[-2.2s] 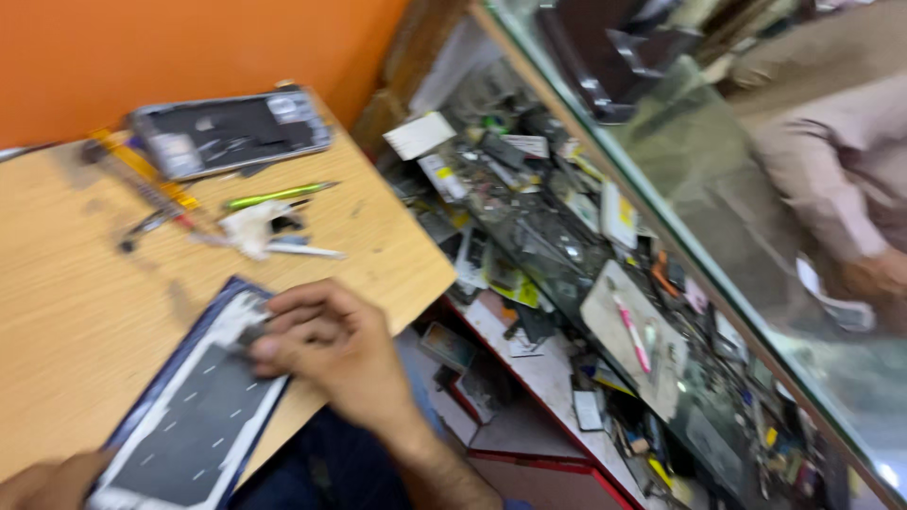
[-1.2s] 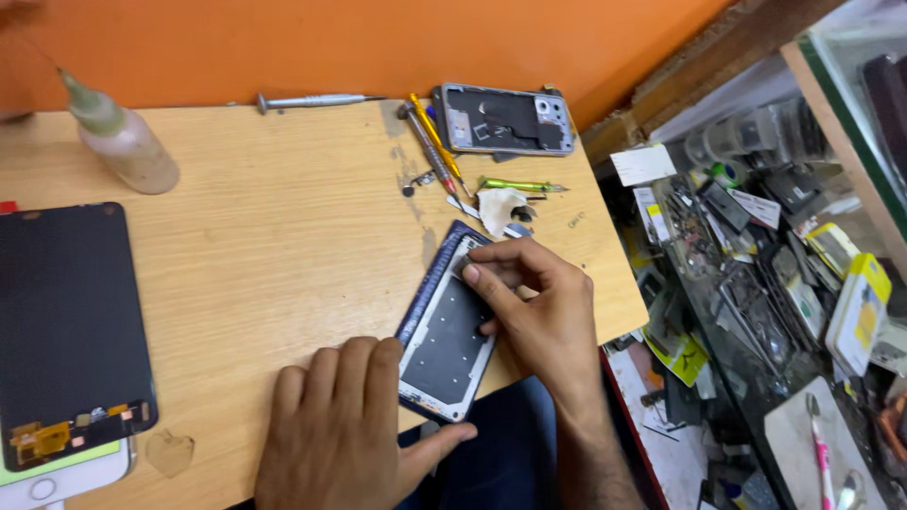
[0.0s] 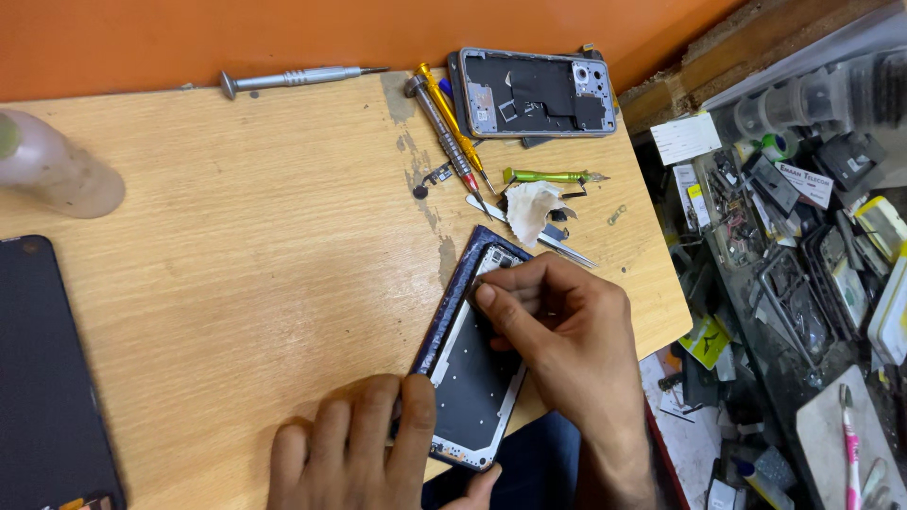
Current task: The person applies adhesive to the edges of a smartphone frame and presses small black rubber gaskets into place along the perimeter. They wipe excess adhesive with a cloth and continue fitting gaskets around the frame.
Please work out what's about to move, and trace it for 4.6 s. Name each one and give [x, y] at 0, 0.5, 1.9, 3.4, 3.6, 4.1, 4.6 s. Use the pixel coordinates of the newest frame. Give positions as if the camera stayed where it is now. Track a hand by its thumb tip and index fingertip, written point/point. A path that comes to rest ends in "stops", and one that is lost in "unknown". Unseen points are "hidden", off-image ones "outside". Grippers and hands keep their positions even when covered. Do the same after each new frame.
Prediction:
silver and black smartphone frame: [473, 360] [477, 357] [471, 358] [483, 343] [480, 341] stops
small gray razor blade: [478, 288] [471, 298] [461, 307] [445, 343] [446, 334] [438, 340] [432, 355]
right hand: [484, 296]/[484, 291] [480, 300]/[483, 294] [470, 315]/[472, 314] [456, 338]/[457, 336] [452, 342]/[456, 338] [446, 356]/[450, 352] [442, 366]/[447, 362]

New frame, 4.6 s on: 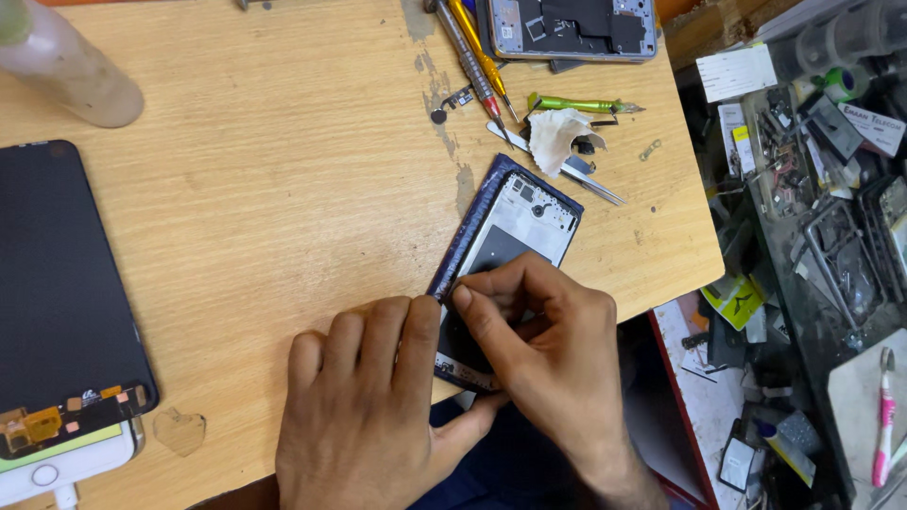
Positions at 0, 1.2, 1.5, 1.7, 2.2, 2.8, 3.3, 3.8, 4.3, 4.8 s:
small gray razor blade: [453, 290] hidden hidden hidden hidden hidden hidden [431, 367] [432, 368] [424, 364]
left hand: [490, 404]/[429, 299] [459, 372]/[417, 317] [481, 391]/[415, 315] [484, 402]/[417, 320] [486, 407]/[399, 337] [485, 404]/[401, 343] stops
right hand: [463, 301]/[468, 299] [440, 344]/[447, 336] [438, 353]/[439, 334] [447, 358]/[434, 335] [438, 350]/[423, 329] [445, 352]/[430, 335] [433, 351]/[423, 333] [455, 360]/[439, 345] [456, 361]/[437, 348] [448, 363]/[436, 347]

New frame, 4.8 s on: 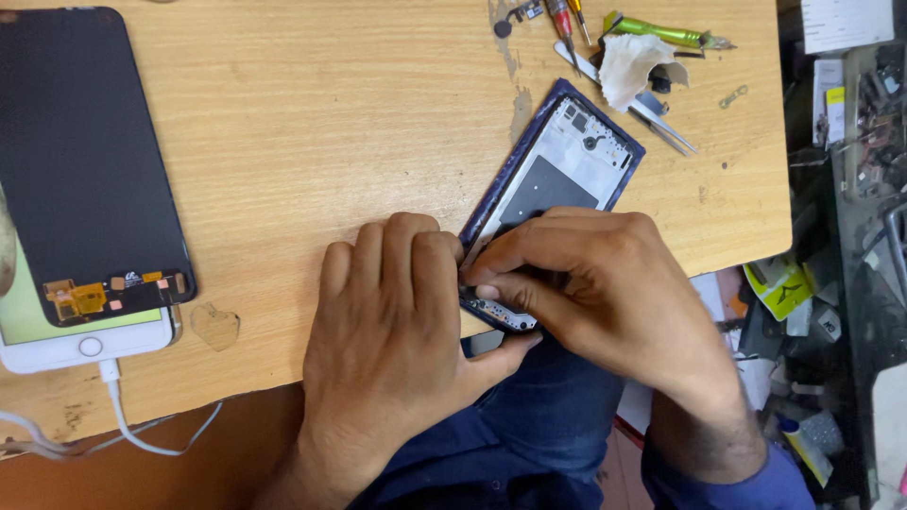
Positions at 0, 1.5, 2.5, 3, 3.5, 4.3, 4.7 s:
small gray razor blade: [469, 290] [593, 86] [579, 93] [552, 149] [564, 123] [549, 151] [546, 156]
left hand: [518, 340]/[448, 264] [530, 342]/[484, 215] stops
right hand: [494, 294]/[484, 276] [597, 98]/[607, 76] [582, 105]/[585, 99] [565, 122]/[571, 112] [566, 123]/[570, 118] [556, 136]/[562, 131] [548, 138]/[552, 136]

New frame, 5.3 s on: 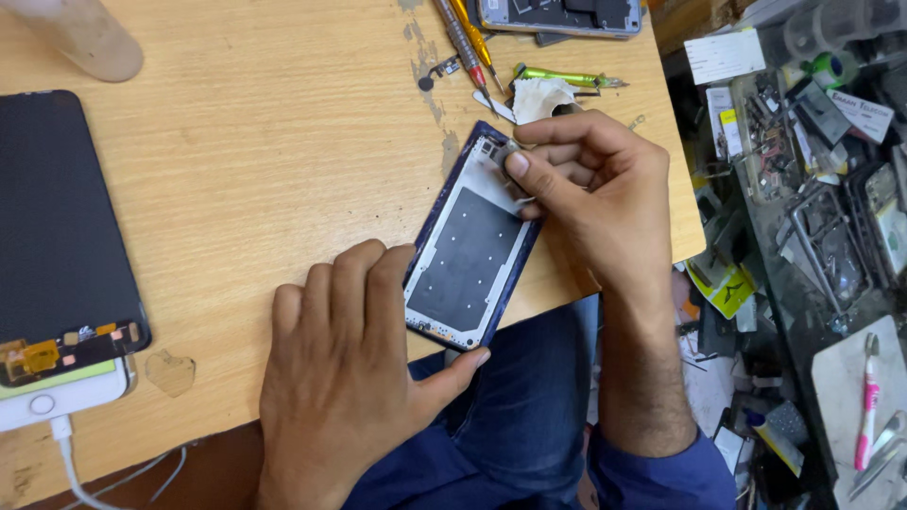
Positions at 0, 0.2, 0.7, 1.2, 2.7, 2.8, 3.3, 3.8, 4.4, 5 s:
small gray razor blade: [506, 154] [498, 147] [496, 143] [494, 138] [481, 154] [479, 160] [473, 172] [471, 176] [469, 199] [468, 191]
right hand: [508, 163]/[511, 136] [513, 149]/[513, 128] [502, 144]/[501, 122] [500, 142]/[494, 114] [483, 149]/[488, 138] [480, 149]/[486, 137] [474, 159]/[482, 149] [476, 169]/[480, 160] [466, 182]/[472, 170] [468, 179]/[472, 170]

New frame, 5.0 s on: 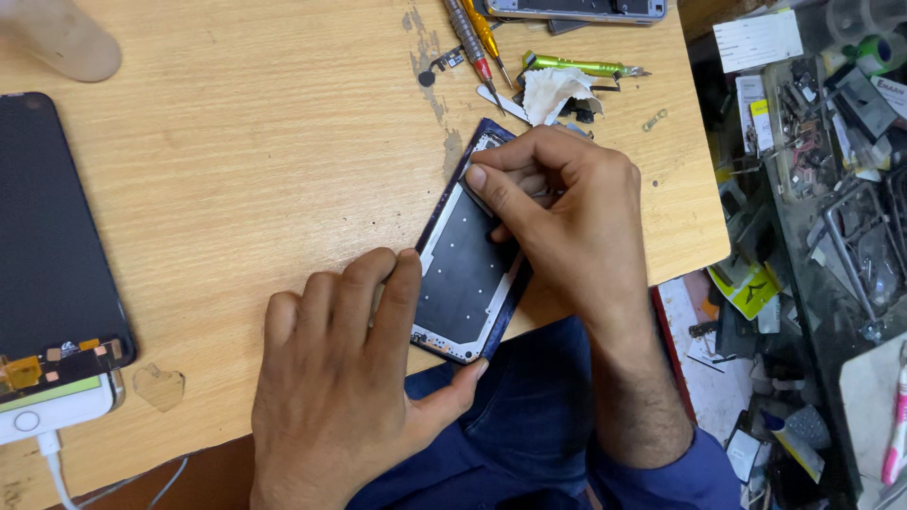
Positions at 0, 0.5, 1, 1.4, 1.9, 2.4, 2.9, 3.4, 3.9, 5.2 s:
silver and black smartphone frame: [471, 249] [469, 248] [466, 247] [467, 246] [472, 248] [475, 247] [469, 246] [473, 247] [525, 287] [527, 236]
blue textured pad: [482, 238] [482, 238] [482, 238] [482, 238] [482, 238] [482, 238] [482, 238] [484, 227] [483, 208] [483, 208]
small gray razor blade: [473, 190] [469, 203] [465, 203] [452, 223] [444, 239] [429, 256] [411, 292] [420, 308] [609, 302] [621, 269]
left hand: [471, 369]/[407, 259] [470, 371]/[405, 258] [471, 371]/[405, 259] [470, 374]/[400, 260] [469, 373]/[402, 258] [468, 371]/[401, 259] [468, 373]/[399, 264] [479, 383]/[394, 270] [459, 360]/[465, 297] [504, 275]/[495, 204]
right hand: [474, 177]/[479, 166] [471, 178]/[476, 170] [461, 191]/[467, 184] [453, 207]/[459, 197] [447, 223]/[453, 213] [434, 245]/[440, 236] [417, 292]/[425, 280] [457, 307]/[457, 288] [630, 310]/[620, 282] [636, 269]/[642, 239]

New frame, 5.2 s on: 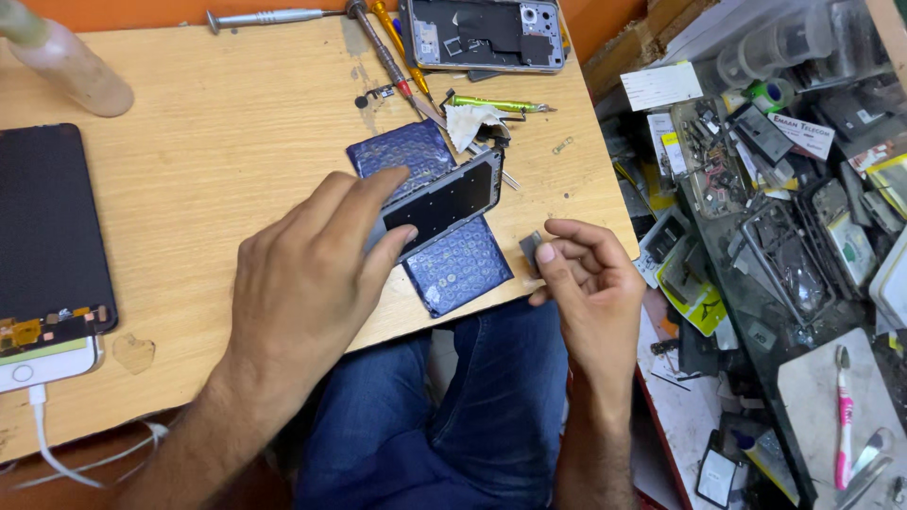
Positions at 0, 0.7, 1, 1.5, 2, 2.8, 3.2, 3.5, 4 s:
silver and black smartphone frame: [429, 213] [412, 199] [413, 200] [412, 200] [420, 201] [413, 205] stops
small gray razor blade: [533, 251] [487, 189] [482, 190] [464, 200] [463, 212] [434, 239] [450, 230] [445, 231] [413, 248]
left hand: [408, 241]/[393, 183] [388, 227]/[390, 183] [385, 230]/[398, 187] [368, 223]/[396, 193] [374, 229]/[404, 191] stops
right hand: [542, 248]/[549, 224] [494, 196]/[504, 176] [489, 198]/[493, 188] [467, 205]/[471, 199] [468, 212]/[472, 208] [448, 234]/[453, 231] [461, 226]/[466, 220] [456, 224]/[461, 219] [421, 242]/[428, 240]

